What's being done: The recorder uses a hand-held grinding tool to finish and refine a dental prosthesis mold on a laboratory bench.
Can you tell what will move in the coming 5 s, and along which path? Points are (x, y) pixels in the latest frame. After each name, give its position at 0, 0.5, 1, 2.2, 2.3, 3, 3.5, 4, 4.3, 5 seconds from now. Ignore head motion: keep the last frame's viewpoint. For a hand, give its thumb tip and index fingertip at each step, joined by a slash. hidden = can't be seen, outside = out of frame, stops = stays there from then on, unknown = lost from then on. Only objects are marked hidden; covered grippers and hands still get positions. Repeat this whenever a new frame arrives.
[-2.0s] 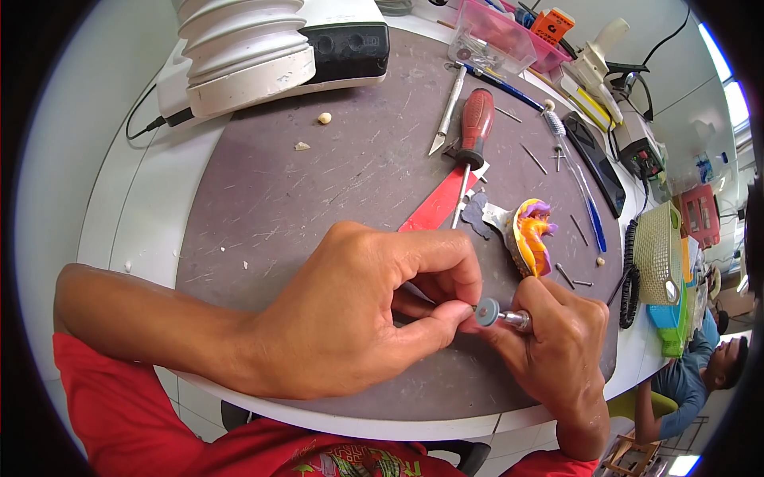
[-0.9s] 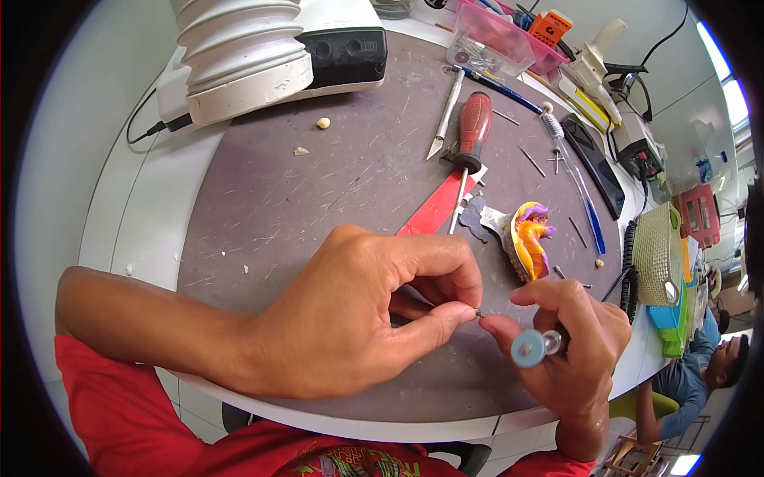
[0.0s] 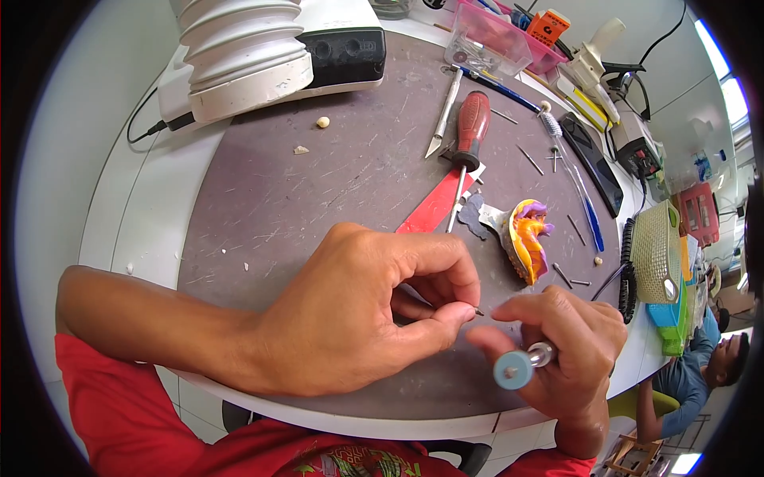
rotary grinding handpiece with blue disc: (541, 354) (525, 315) (524, 314) (519, 315) (518, 320) (544, 342) (531, 352) (523, 317) (520, 322) (525, 312)
right hand: (474, 336)/(512, 315) (459, 333)/(532, 321) (461, 329)/(528, 320) (461, 329)/(525, 318) (457, 332)/(525, 321) (480, 325)/(517, 304) (483, 334)/(497, 311) (463, 338)/(530, 320) (460, 336)/(528, 326) (461, 329)/(533, 322)

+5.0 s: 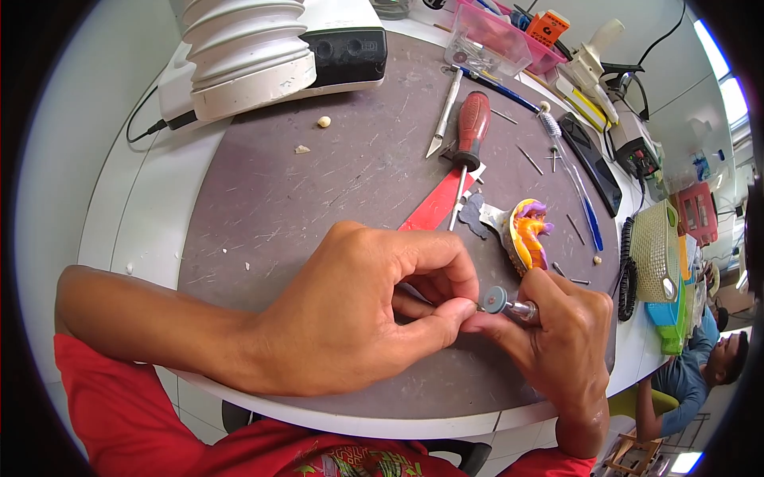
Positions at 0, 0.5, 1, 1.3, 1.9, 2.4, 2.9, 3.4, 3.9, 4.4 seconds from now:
rotary grinding handpiece with blue disc: (525, 311) (521, 317) (536, 343) (528, 346) (525, 316) (519, 320) (519, 320) (520, 316) stops
right hand: (462, 328)/(533, 321) (464, 328)/(531, 322) (478, 329)/(510, 305) (486, 334)/(495, 309) (462, 336)/(534, 322) (461, 332)/(529, 328) (460, 334)/(528, 327) unknown

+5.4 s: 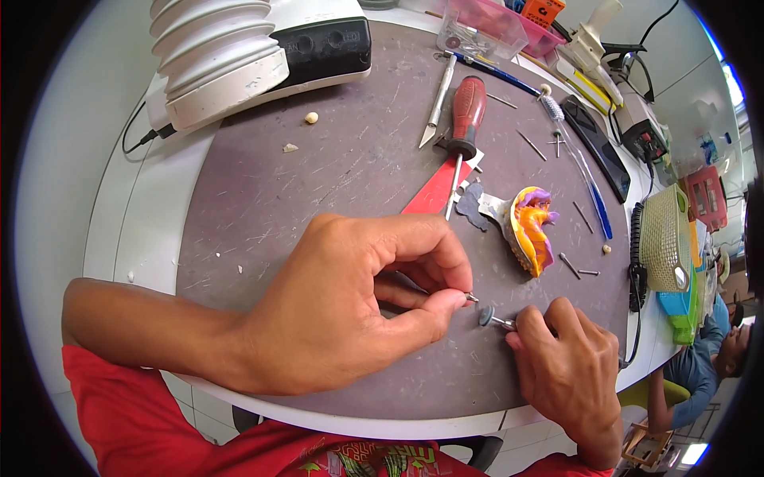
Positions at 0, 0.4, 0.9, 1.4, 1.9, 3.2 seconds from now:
rotary grinding handpiece with blue disc: (512, 326) (526, 320) (522, 311) (537, 312) (551, 313) (551, 313)
right hand: (507, 339)/(528, 328) (513, 332)/(536, 321) (490, 322)/(521, 292) (483, 290)/(484, 294) (506, 276)/(515, 260) (471, 303)/(486, 291)

